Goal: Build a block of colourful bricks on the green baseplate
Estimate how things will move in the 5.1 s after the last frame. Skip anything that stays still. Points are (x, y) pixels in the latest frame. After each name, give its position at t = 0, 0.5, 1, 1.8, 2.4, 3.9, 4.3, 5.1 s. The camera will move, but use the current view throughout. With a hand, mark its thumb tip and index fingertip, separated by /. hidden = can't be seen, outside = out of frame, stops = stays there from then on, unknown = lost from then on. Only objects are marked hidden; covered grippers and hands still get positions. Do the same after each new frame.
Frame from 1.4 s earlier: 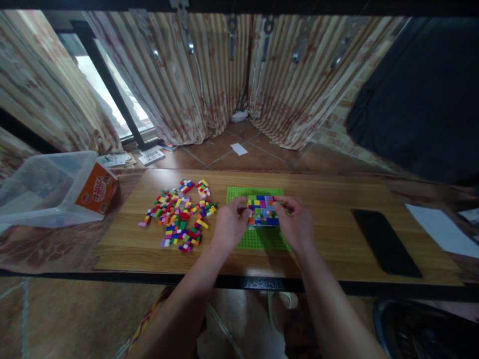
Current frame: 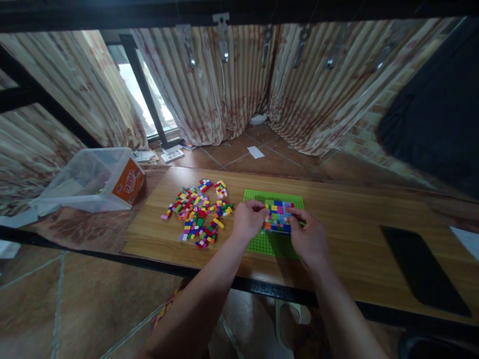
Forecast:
left hand: (267, 211)/(267, 210) (261, 211)/(264, 212) (207, 215)/(202, 213) (207, 223)/(213, 220) (220, 223)/(226, 223) (259, 223)/(261, 224) (257, 223)/(262, 224) (256, 222)/(261, 217)
right hand: (292, 217)/(287, 211) (288, 220)/(285, 216) (289, 215)/(288, 212) (290, 214)/(287, 212) (289, 213)/(286, 212) (292, 212)/(288, 210) (270, 214)/(266, 213) (263, 216)/(260, 219)

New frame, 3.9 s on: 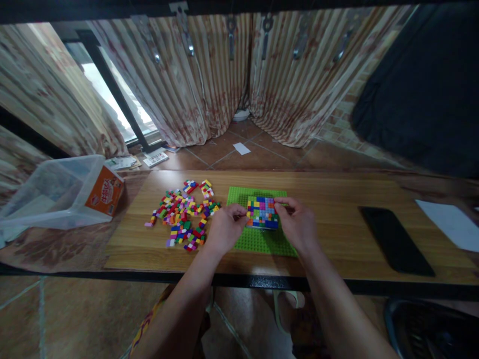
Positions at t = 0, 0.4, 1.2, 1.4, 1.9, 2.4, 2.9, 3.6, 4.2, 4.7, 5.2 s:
small yellow brick: hidden hidden hidden hidden hidden hidden hidden (219, 219) (224, 229) (227, 235) (228, 238)
left hand: (246, 218)/(248, 219) (245, 218)/(249, 219) (243, 218)/(248, 212) (243, 218)/(246, 208) (243, 220)/(251, 215) (250, 213)/(253, 206) (251, 228)/(257, 194) (274, 230)/(254, 196) (271, 235)/(257, 201) (272, 232)/(259, 204) (275, 232)/(258, 204)
right hand: (277, 204)/(273, 202) (255, 208)/(252, 208) (249, 211)/(246, 214) (247, 212)/(245, 215) (245, 213)/(244, 215) (253, 210)/(250, 211) (285, 201)/(284, 196) (286, 205)/(283, 202) (285, 206)/(279, 202) (283, 205)/(276, 201) (282, 207)/(282, 194)

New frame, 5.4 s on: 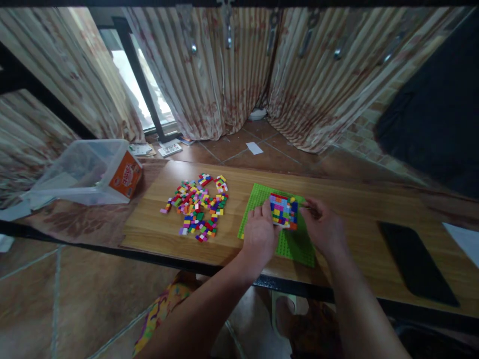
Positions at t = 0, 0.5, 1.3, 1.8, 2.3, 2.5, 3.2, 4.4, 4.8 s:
left hand: (279, 227)/(269, 204) (253, 222)/(260, 206) (205, 228)/(209, 227) (208, 212)/(210, 218) (206, 208)/(209, 210) (208, 207)/(211, 211) (208, 205)/(211, 212) (263, 223)/(271, 209) (263, 224)/(272, 210)
right hand: (300, 209)/(301, 200) (287, 212)/(286, 203) (288, 210)/(287, 206) (223, 237)/(216, 236) (213, 233)/(211, 233) (214, 229)/(213, 233) (216, 226)/(216, 230) (288, 200)/(282, 197) (286, 200)/(281, 195)

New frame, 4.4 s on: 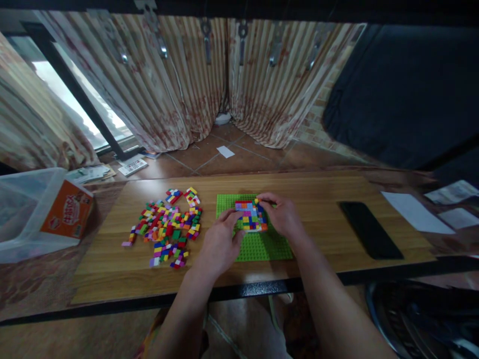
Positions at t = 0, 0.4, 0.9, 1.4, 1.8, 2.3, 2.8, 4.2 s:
left hand: (241, 231)/(246, 214) (241, 232)/(247, 215) (240, 232)/(248, 216) (211, 219)/(213, 207) (177, 208)/(179, 201) (171, 209)/(175, 203) (175, 212)/(181, 208) (234, 229)/(236, 216)
right hand: (261, 202)/(255, 200) (259, 202)/(253, 198) (259, 203)/(253, 201) (262, 203)/(259, 194) (209, 256)/(201, 260) (179, 269)/(181, 270) (205, 233)/(201, 233) (263, 202)/(256, 192)

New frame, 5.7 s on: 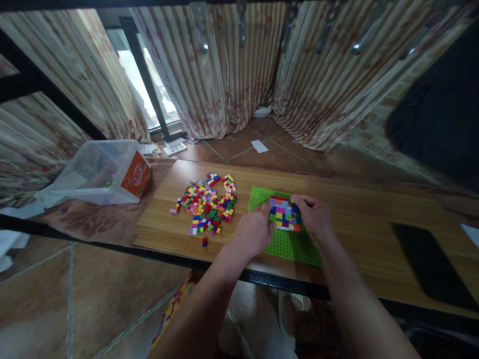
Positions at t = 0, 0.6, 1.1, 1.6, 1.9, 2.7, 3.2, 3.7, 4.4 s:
small red brick: (205, 240) (205, 240) (205, 240) (230, 222) (248, 209) (293, 203) (293, 201) hidden hidden
left hand: (272, 224)/(272, 209) (270, 221)/(271, 209) (170, 179)/(169, 176) (170, 178)/(169, 176) (206, 180)/(205, 179) (266, 214)/(270, 212) (263, 216)/(267, 213) (263, 217)/(265, 213) (259, 214)/(262, 209)
right hand: (292, 196)/(289, 200) (302, 193)/(297, 195) (206, 238)/(203, 239) (206, 242)/(202, 244) (249, 212)/(243, 210) (297, 202)/(291, 202) (297, 202)/(293, 202) (297, 195)/(298, 195) (292, 197)/(290, 199)

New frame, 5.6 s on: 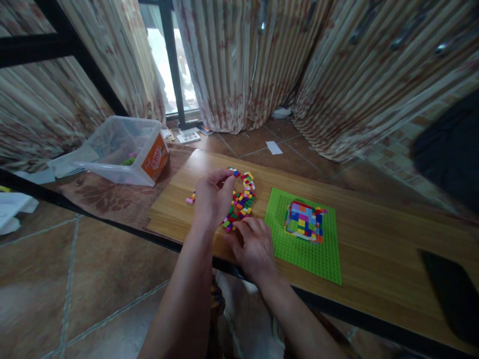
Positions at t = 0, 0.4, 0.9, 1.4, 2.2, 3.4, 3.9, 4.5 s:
left hand: (235, 178)/(237, 176) (232, 176)/(235, 174) (247, 183)/(249, 182) (290, 225)/(290, 214) (289, 232)/(288, 222) (288, 232)/(286, 221) (224, 205)/(230, 208) (217, 221)/(226, 220)
right hand: (228, 235)/(231, 228) (232, 226)/(233, 221) (326, 212)/(328, 210) (327, 212)/(321, 211) (327, 211)/(326, 209) (335, 206)/(327, 210) (333, 206)/(328, 206) (326, 206)/(323, 204)

